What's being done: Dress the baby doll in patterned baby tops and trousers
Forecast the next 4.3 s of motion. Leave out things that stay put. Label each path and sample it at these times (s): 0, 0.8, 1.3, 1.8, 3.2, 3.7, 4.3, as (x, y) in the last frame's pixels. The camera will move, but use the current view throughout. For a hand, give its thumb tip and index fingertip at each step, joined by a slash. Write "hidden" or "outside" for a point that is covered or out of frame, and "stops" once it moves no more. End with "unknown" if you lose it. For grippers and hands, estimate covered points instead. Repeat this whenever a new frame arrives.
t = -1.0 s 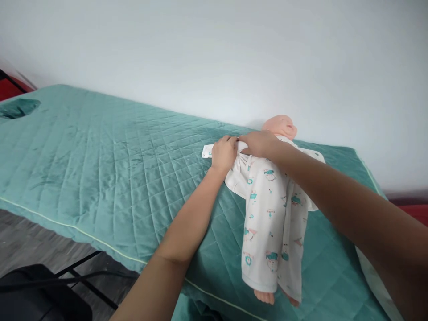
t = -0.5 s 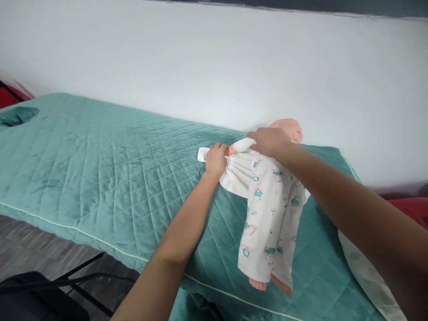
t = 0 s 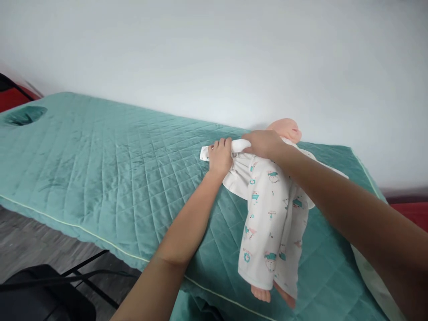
baby doll: (276, 168) (272, 165) (272, 165) hidden (254, 155) (251, 156) (259, 161)
white baby top with teal print: (237, 176) (237, 174) (308, 182) (311, 186) (307, 182) stops
left hand: (226, 151)/(231, 142) (224, 150)/(228, 144) (254, 154)/(264, 147) unknown
right hand: (245, 149)/(245, 144) (298, 155)/(298, 148) (313, 163)/(308, 156) (310, 161)/(307, 160) (318, 161)/(316, 159) (321, 160)/(324, 158) (313, 158)/(308, 151)

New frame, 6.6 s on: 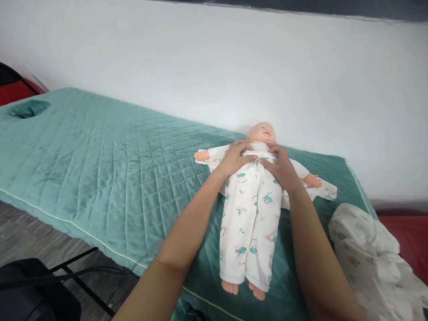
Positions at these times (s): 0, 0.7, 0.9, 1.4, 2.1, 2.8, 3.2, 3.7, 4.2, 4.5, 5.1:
white baby trousers with teal print: (250, 218) (249, 223) (249, 224) (249, 226) (249, 234) (250, 234) (250, 237) (250, 234) (250, 232) (249, 236) (250, 241)
left hand: (255, 156)/(254, 152) (247, 161)/(252, 159) (244, 161)/(251, 160) (239, 171)/(244, 172) (237, 181)/(238, 180) (237, 181)/(237, 181) (237, 181)/(236, 183) (236, 180)/(236, 182) (236, 182)/(235, 185) (235, 192)/(233, 197) (240, 205)/(235, 199)
right hand: (259, 161)/(269, 153) (264, 165)/(271, 178) (268, 164)/(277, 181) (267, 164)/(277, 181) (275, 183)/(283, 201) (277, 193)/(275, 203) (280, 195)/(284, 210) (274, 199)/(283, 216) (262, 215)/(272, 208) (262, 210)/(276, 212) (268, 211)/(279, 224)

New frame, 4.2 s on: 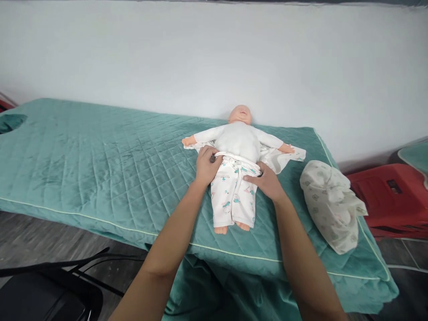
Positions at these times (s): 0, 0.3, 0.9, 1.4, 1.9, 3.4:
white baby trousers with teal print: (234, 190) (234, 193) (234, 195) (235, 195) (234, 179) (232, 194)
left hand: (219, 156)/(219, 158) (219, 164)/(218, 167) (224, 172)/(220, 169) (224, 169)/(221, 166) (224, 155)/(221, 154) (231, 219)/(224, 193)
right hand: (243, 177)/(252, 173) (243, 174)/(255, 175) (247, 173)/(258, 182) (248, 175)/(255, 183) (246, 160)/(251, 166) (245, 179)/(247, 181)

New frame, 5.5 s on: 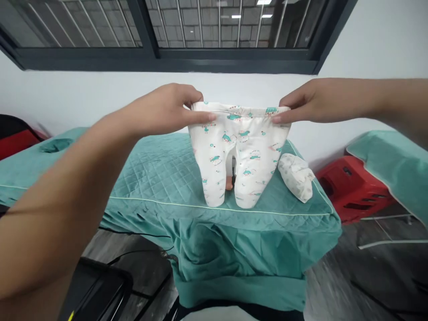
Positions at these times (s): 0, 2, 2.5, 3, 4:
baby doll: (230, 171) (214, 136) (173, 142) (168, 146) (171, 143)
white baby top with teal print: (257, 153) (257, 153) (257, 153) (257, 153) (245, 150)
white baby trousers with teal print: (239, 143) (197, 171) (197, 171) (197, 171) (237, 162)
left hand: (157, 58)/(174, 87) (217, 141)/(223, 144) (161, 140)/(166, 147) (152, 147)/(153, 151) (232, 166)/(242, 159)

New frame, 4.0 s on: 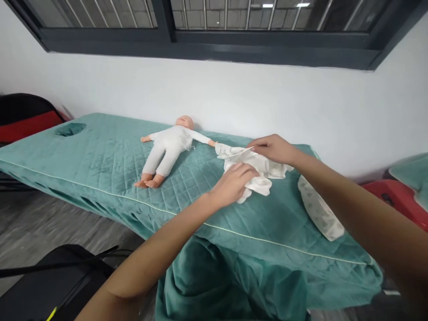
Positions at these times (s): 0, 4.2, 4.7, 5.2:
white baby top with teal print: (261, 160) (46, 303) (41, 305) (44, 302)
white baby trousers with teal print: (251, 181) (46, 303) (40, 305) (44, 302)
left hand: (243, 182)/(258, 176) (66, 307)/outside (44, 313)/outside (58, 309)/outside
right hand: (254, 149)/(247, 151) (269, 220)/(267, 209) stops

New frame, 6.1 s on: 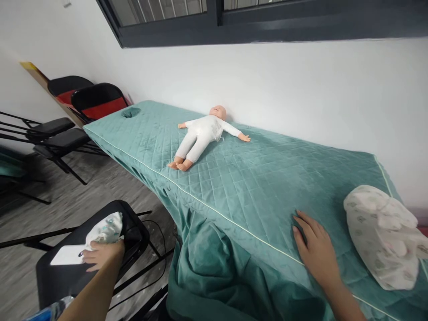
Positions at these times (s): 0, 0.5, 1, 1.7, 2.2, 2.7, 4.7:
cream patterned baby garment: (383, 235) (383, 235) (327, 206) (298, 193) (299, 190) (294, 193) (292, 201)
left hand: (125, 234)/(104, 233) (158, 193)/(144, 189) (267, 190)/(269, 180) (271, 194)/(274, 187) (270, 191)/(273, 183) (281, 222)/(277, 205) (271, 162)/(265, 173)

